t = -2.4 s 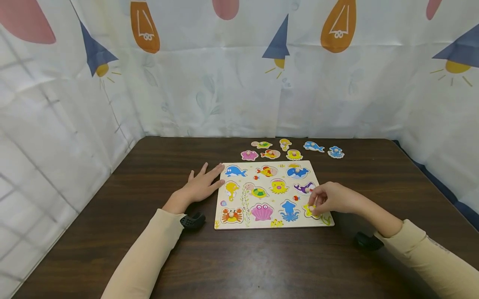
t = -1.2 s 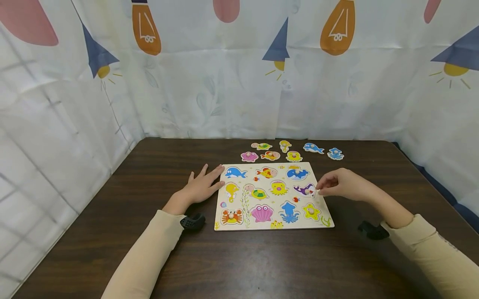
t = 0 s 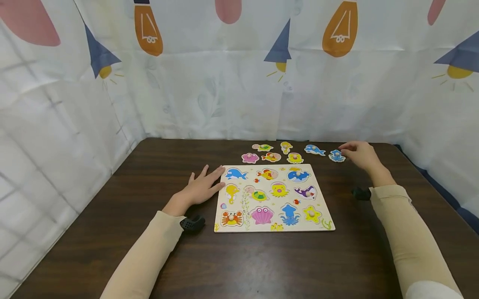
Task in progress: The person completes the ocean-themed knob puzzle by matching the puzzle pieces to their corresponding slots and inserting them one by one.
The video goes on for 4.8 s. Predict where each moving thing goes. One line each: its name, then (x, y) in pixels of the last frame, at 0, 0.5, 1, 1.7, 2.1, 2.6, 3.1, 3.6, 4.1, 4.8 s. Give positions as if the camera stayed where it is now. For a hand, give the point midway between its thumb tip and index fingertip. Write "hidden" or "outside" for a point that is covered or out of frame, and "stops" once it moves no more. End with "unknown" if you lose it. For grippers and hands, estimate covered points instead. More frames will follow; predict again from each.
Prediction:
blue squid puzzle piece: (337, 155) (337, 155) (337, 155) (337, 155) (336, 154) (331, 154) (325, 161) (318, 170) (309, 180) (297, 200)
right hand: (335, 149) (335, 152) (333, 153) (334, 155) (334, 152) (327, 153) (319, 160) (312, 170) (304, 181) (291, 202)

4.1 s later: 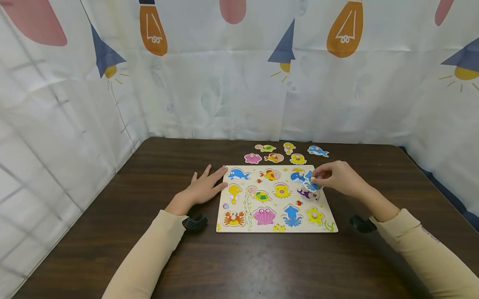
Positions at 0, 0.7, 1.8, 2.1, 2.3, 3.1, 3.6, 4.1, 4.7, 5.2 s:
blue squid puzzle piece: (312, 181) (299, 201) (292, 216) stops
right hand: (307, 182) (294, 203) (285, 217) (285, 216) (285, 216) (284, 216) (287, 208) (298, 180) (312, 152) (314, 147)

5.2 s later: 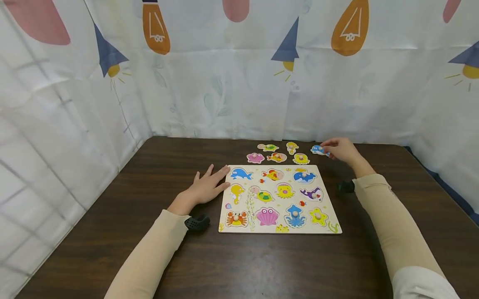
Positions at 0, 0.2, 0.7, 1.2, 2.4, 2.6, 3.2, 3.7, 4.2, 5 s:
blue whale puzzle piece: (320, 150) (320, 150) (318, 149) (318, 149) (318, 151) (319, 150) (321, 152) (321, 157) (317, 163) (305, 170)
right hand: (317, 147) (317, 147) (317, 147) (316, 148) (316, 151) (317, 150) (319, 151) (317, 157) (313, 163) (300, 169)

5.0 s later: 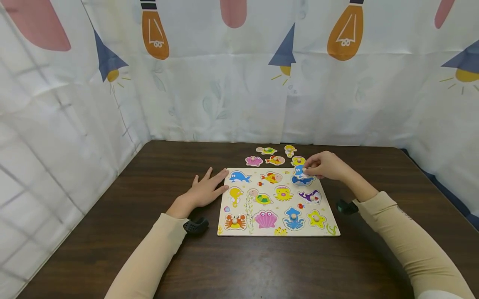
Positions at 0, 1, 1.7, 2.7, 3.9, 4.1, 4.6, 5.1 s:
blue whale puzzle piece: (302, 172) (283, 170) (265, 168) (240, 175) stops
right hand: (298, 172) (278, 171) (261, 170) (235, 174) (230, 176) (231, 177) (232, 173) (248, 162)

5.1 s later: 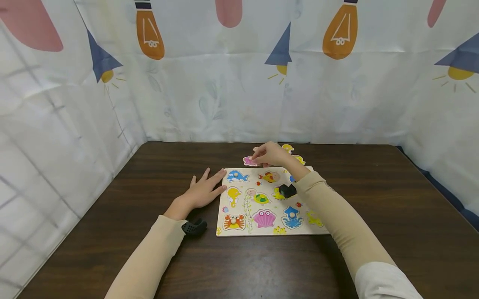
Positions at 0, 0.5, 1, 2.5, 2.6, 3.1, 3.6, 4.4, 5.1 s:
yellow octopus puzzle piece: (299, 159) (299, 159) (299, 159) (296, 159) (297, 157) (297, 157) (293, 162) (289, 177) (282, 191)
right hand: (246, 162) (265, 148) (284, 152) (291, 158) (292, 157) (292, 155) (286, 162) (282, 179) (276, 192)

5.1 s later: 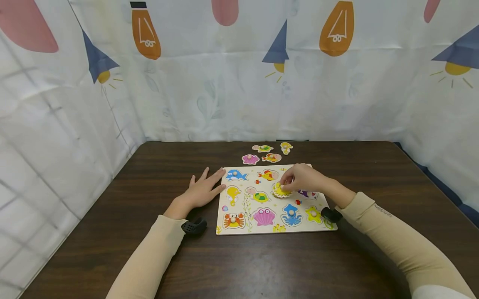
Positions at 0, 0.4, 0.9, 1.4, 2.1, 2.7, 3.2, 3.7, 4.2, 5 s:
right hand: (275, 190) (273, 191) (273, 190) (272, 191) (272, 189) (273, 167) (265, 151) (262, 148) (263, 155) (264, 158)

